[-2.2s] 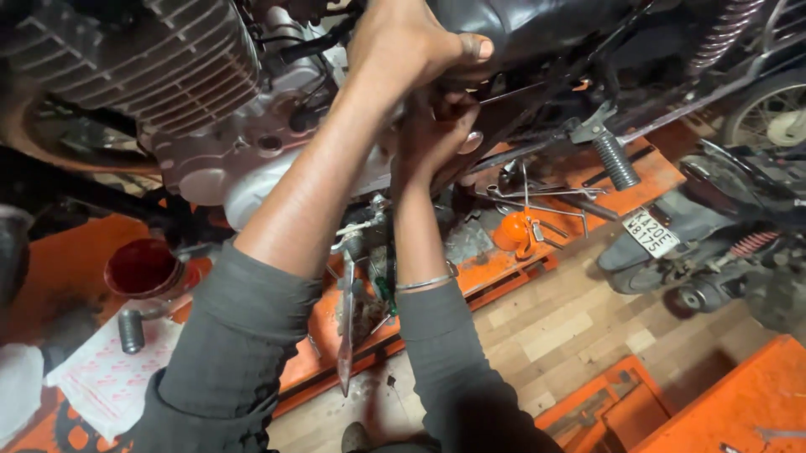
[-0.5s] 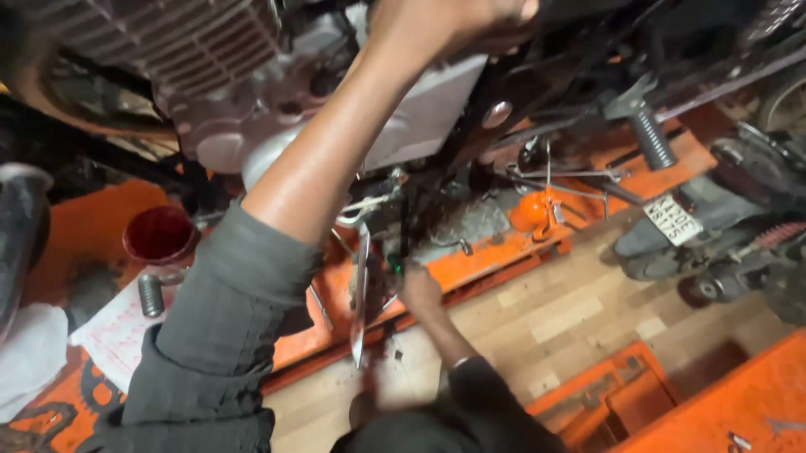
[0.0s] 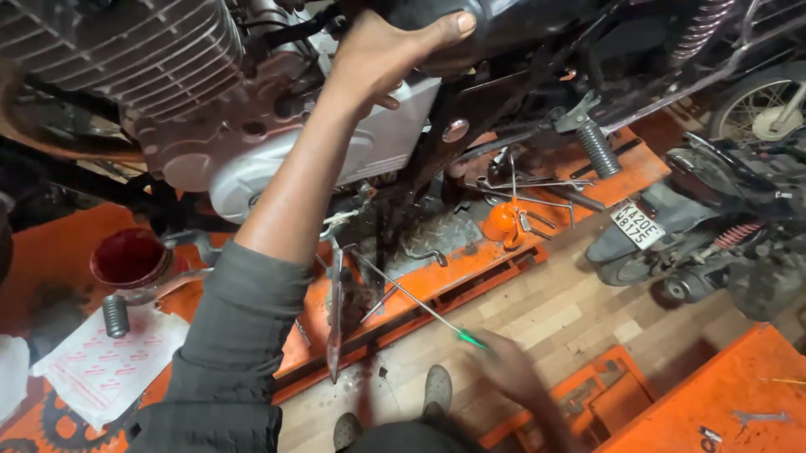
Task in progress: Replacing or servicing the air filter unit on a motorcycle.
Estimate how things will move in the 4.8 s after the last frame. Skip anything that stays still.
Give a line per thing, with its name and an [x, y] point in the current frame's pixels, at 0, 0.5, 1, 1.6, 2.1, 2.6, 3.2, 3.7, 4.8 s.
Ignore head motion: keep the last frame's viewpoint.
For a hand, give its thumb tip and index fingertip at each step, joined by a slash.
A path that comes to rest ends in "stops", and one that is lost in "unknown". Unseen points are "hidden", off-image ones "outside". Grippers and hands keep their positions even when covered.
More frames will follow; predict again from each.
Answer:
long screwdriver with green handle: [422, 306] [488, 214] [476, 208] [492, 192] [471, 184] [459, 166] [451, 185] [454, 184] [448, 174]
left hand: [465, 24]/[426, 49] [462, 10]/[439, 51] [450, 13]/[443, 41] [450, 20]/[439, 44] [457, 7]/[425, 30] [445, 28]/[385, 32] [443, 97]/[419, 75] [433, 82]/[408, 58] [453, 99]/[466, 76]
right hand: [468, 350]/[462, 334] [534, 320]/[542, 275] [518, 299]/[530, 254] [569, 283]/[563, 236] [554, 277]/[563, 238] [557, 252]/[528, 246] [535, 313]/[563, 265] [546, 304]/[577, 266] [513, 302]/[550, 256]

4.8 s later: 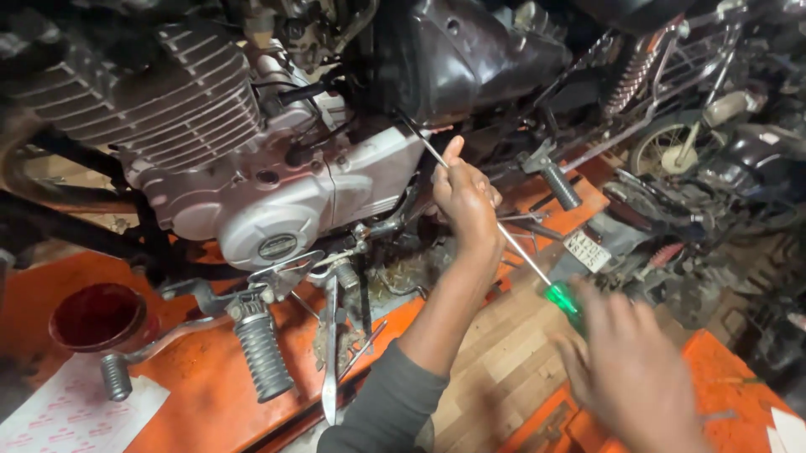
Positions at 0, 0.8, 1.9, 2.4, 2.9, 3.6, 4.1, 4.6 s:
long screwdriver with green handle: [501, 229] [501, 234] [512, 253] [504, 250] [510, 246] [496, 266] hidden hidden
left hand: [456, 158]/[464, 138] [434, 146]/[449, 160] [440, 144]/[444, 153] [436, 147]/[441, 154] [440, 147]/[445, 152] [427, 160]/[432, 174] [406, 402]/[400, 385] unknown
right hand: [535, 336]/[560, 292] [595, 324]/[557, 334] [586, 322]/[555, 325] [555, 353]/[578, 300] [571, 340]/[544, 318] [558, 358]/[537, 319] [427, 255]/[448, 246] [439, 282]/[447, 284]

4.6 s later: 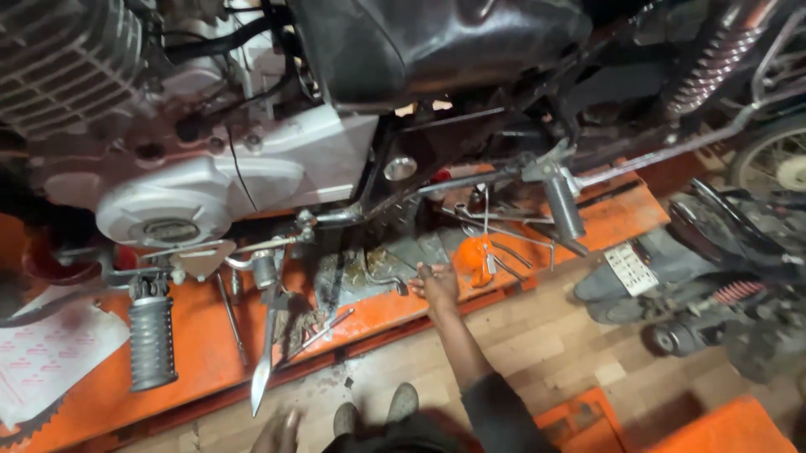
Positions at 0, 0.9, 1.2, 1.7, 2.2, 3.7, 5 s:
long screwdriver with green handle: hidden [334, 352] [384, 372] [354, 361] [296, 116] [386, 94] [466, 307]
bent grey-green metal plate: hidden [408, 321] [447, 292] [539, 184] outside [520, 76] [611, 162]
right hand: [421, 264]/[430, 267] [460, 364]/[468, 321] [521, 266]/[526, 256] [668, 203]/[690, 204] [681, 27]/[700, 29] [641, 85]/[663, 93] [624, 221]/[640, 156]

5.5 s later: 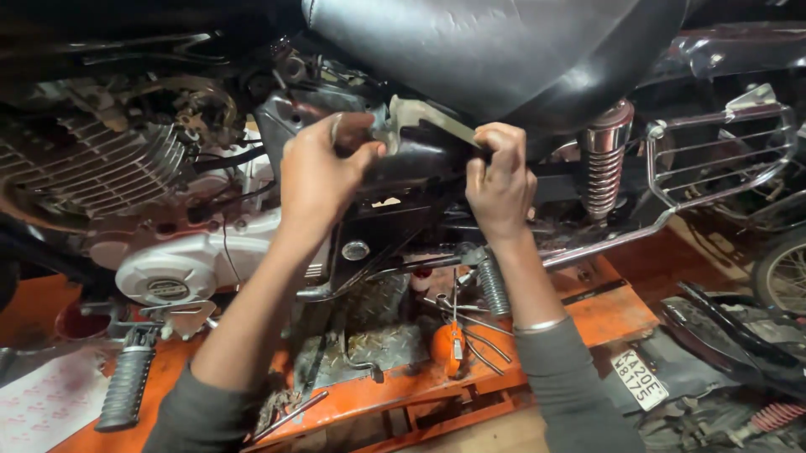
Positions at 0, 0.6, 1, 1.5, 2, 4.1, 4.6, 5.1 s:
long screwdriver with green handle: [330, 157] [327, 140] [331, 120] [290, 218] [211, 153] [232, 140] [241, 135] [229, 135]
bent grey-green metal plate: [422, 120] [397, 111] [396, 110] [394, 116] [402, 124] hidden hidden hidden
left hand: [378, 145]/[367, 123] [370, 122]/[367, 115] [370, 119]/[359, 111] [341, 89]/[344, 83] [352, 59]/[358, 60] [366, 69]/[377, 61] [371, 65]/[385, 59] [372, 98]/[370, 95]
right hand: [479, 158]/[482, 137] [483, 160]/[484, 157] [483, 157]/[489, 149] [481, 159]/[492, 144] [489, 154]/[495, 157] [479, 131]/[479, 142] [483, 140]/[487, 148] [480, 134]/[478, 140]

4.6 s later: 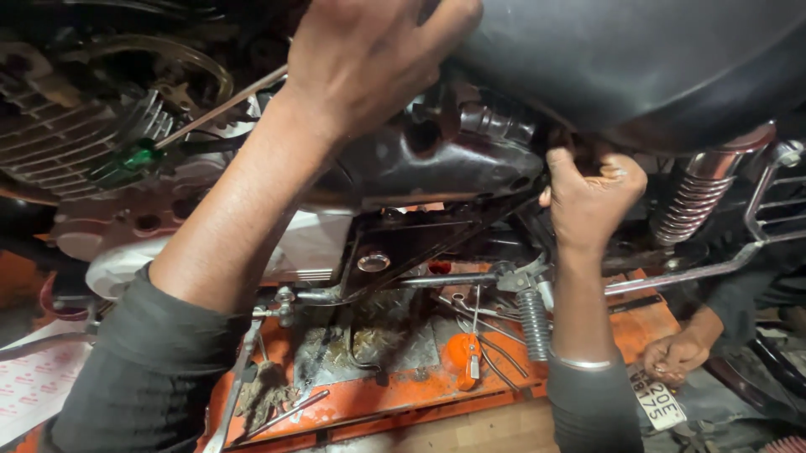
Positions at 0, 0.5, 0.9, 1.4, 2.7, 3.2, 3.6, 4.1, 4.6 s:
long screwdriver with green handle: [220, 109] [204, 106] [138, 75] [171, 76] [212, 136] [207, 133] [185, 178] [487, 224] [536, 185]
bent grey-green metal plate: hidden hidden hidden hidden [469, 95] [463, 97] [449, 116] [443, 112] [443, 112]
left hand: [422, 21]/[446, 14] [416, 69]/[413, 65] [431, 82]/[413, 79] [427, 52]/[440, 36] [406, 49]/[413, 31] [413, 69]/[416, 53] [389, 26]/outside [344, 60]/[319, 42] [400, 105]/[372, 47]
right hand: [555, 141]/[558, 154] [552, 134]/[546, 140] [566, 140]/[571, 140] [557, 149]/[564, 132] [491, 171]/[538, 117] [436, 137]/[464, 106] [439, 140]/[468, 104] [561, 391]/[553, 342] [642, 342]/[606, 212]

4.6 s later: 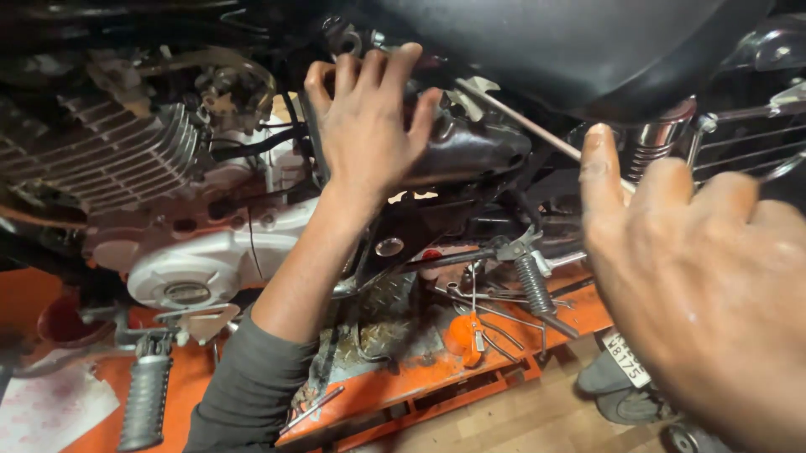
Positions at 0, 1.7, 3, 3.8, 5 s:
long screwdriver with green handle: [554, 141] hidden [615, 117] [538, 88] hidden
left hand: [430, 100]/[410, 56] [433, 88]/[414, 76] [437, 106]/[416, 88] [437, 100]/[431, 86] [394, 333]/[393, 331]
right hand: [643, 234]/[605, 152] [739, 309]/[715, 298] [541, 134]/[554, 152] [526, 119]/[538, 151] unknown

